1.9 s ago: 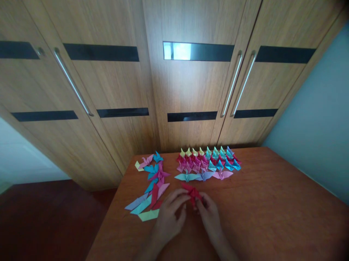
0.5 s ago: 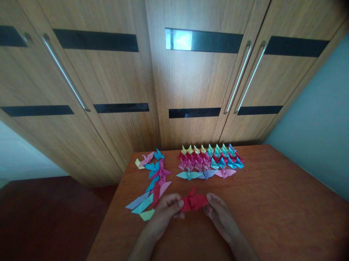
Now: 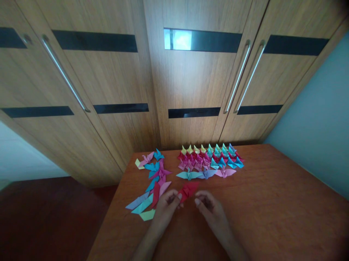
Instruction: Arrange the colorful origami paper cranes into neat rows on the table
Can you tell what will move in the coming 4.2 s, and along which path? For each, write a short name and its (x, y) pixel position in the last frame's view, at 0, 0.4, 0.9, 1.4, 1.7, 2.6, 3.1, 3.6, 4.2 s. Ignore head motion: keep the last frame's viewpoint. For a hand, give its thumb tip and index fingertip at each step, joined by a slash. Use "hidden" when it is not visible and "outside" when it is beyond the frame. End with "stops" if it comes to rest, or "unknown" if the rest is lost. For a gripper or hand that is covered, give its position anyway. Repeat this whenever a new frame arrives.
red paper crane: (188, 191) (197, 192) (247, 176) (240, 172) stops
left hand: (183, 194)/(181, 202) (188, 199)/(187, 207) (189, 200)/(188, 209) (189, 200)/(188, 208) (189, 200)/(188, 209) (189, 201)/(188, 210) (167, 199)/(167, 202) (140, 200)/(141, 193) (156, 178)/(156, 174)
right hand: (197, 199)/(196, 199) (204, 195)/(205, 202) (251, 181)/(252, 182) (244, 175)/(246, 178) (243, 174)/(245, 177) (240, 177)/(241, 179) (206, 196)/(205, 201) stops

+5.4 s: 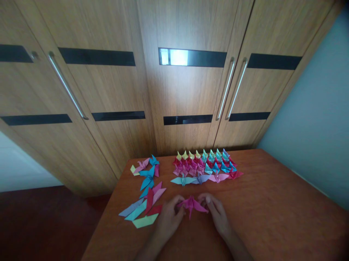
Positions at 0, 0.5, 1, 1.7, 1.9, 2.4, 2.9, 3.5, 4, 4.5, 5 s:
magenta paper crane: (191, 204) (192, 205) (196, 211) (193, 203) (186, 197) (188, 197) (223, 186) (233, 182) stops
left hand: (185, 204)/(187, 207) (187, 210)/(190, 211) (193, 213)/(196, 220) (185, 204)/(187, 214) (181, 199)/(183, 207) (184, 200)/(185, 209) (187, 207)/(189, 216) (185, 210)/(188, 216) stops
right hand: (205, 198)/(198, 201) (196, 207)/(191, 207) (201, 211)/(201, 217) (207, 198)/(208, 206) (207, 195)/(207, 202) (194, 206)/(192, 205) (228, 194)/(229, 192) (238, 187)/(239, 187) stops

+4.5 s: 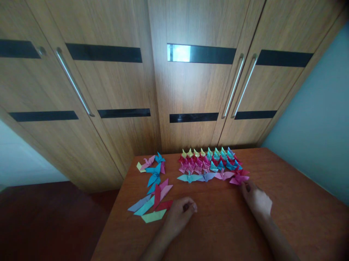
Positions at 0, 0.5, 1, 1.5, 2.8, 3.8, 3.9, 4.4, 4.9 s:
blue paper crane: (155, 171) (155, 171) (155, 171) (155, 171) (193, 205) (199, 210) (199, 209) (191, 193) (194, 198)
left hand: (194, 206)/(196, 212) (194, 207)/(196, 213) (161, 179)/(160, 177) (154, 175)/(155, 174) (185, 203)/(189, 199) (193, 208)/(194, 215) (191, 207)/(192, 214) (183, 197)/(182, 202) (189, 199)/(186, 208)
right hand: (243, 185)/(245, 184) (244, 185)/(246, 185) (208, 191)/(209, 197) (204, 194)/(205, 202) (198, 205)/(197, 211) (206, 205)/(206, 212) (208, 203)/(209, 211) (214, 194)/(214, 205) (197, 207)/(195, 210)

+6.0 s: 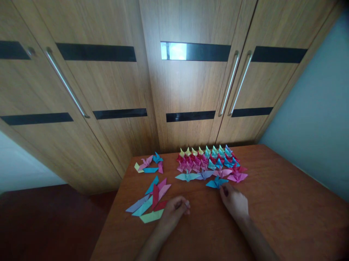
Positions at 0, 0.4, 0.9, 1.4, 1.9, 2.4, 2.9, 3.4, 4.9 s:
light pink paper crane: (146, 162) (146, 162) (146, 162) (146, 162) (146, 162) (149, 159) (146, 160) (190, 199) (192, 207)
left hand: (189, 201)/(189, 209) (189, 200)/(189, 209) (189, 200)/(189, 209) (189, 201)/(189, 208) (163, 176)/(165, 177) (147, 160)/(147, 161) (145, 163)/(145, 163) (190, 209)/(197, 208) (189, 209)/(190, 213)
right hand: (222, 189)/(222, 189) (224, 187)/(224, 188) (224, 185)/(225, 186) (224, 186)/(225, 187) (200, 192)/(201, 197) (198, 194)/(198, 200) (197, 194)/(197, 199) (195, 199)/(192, 198) (194, 205)/(195, 206)

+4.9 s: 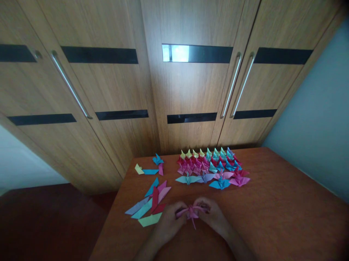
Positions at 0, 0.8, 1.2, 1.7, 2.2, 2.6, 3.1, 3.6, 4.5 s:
light pink paper crane: (192, 211) (187, 197) (188, 199) (197, 194) (204, 188) stops
left hand: (188, 214)/(189, 218) (182, 199)/(180, 207) (182, 200)/(180, 208) (184, 201)/(184, 210) (183, 200)/(183, 210) (183, 202)/(183, 211) (184, 203)/(184, 212) (182, 201)/(182, 209) (164, 164)/(163, 161)
right hand: (194, 209)/(194, 211) (203, 194)/(203, 197) (194, 209)/(191, 207) (204, 201)/(203, 202) (211, 193)/(211, 195) (209, 193)/(210, 195) (208, 193)/(209, 195) (205, 197)/(206, 202) (201, 198)/(203, 207)

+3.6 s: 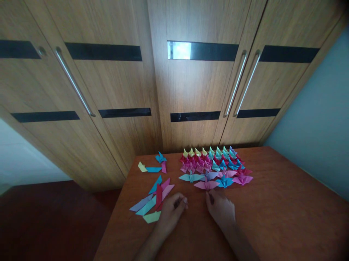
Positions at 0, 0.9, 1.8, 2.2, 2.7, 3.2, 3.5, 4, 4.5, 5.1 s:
blue paper crane: (160, 157) (162, 157) (181, 178) (201, 210) (198, 205) (197, 207) (198, 211) (199, 204) (195, 200) (194, 200)
left hand: (186, 198)/(186, 206) (167, 162)/(166, 159) (175, 184)/(174, 187) (195, 212)/(196, 209) (193, 209)/(195, 203) (191, 211)/(194, 213) (195, 213)/(196, 218) (189, 203)/(188, 209) (186, 198)/(186, 205) (188, 200)/(188, 208)
right hand: (209, 195)/(209, 200) (204, 196)/(206, 204) (208, 194)/(205, 202) (202, 205)/(200, 205) (202, 203)/(203, 204) (200, 207)/(198, 206) (201, 208)/(200, 208) (212, 200)/(211, 200) (211, 196)/(209, 198) (200, 207)/(197, 210)

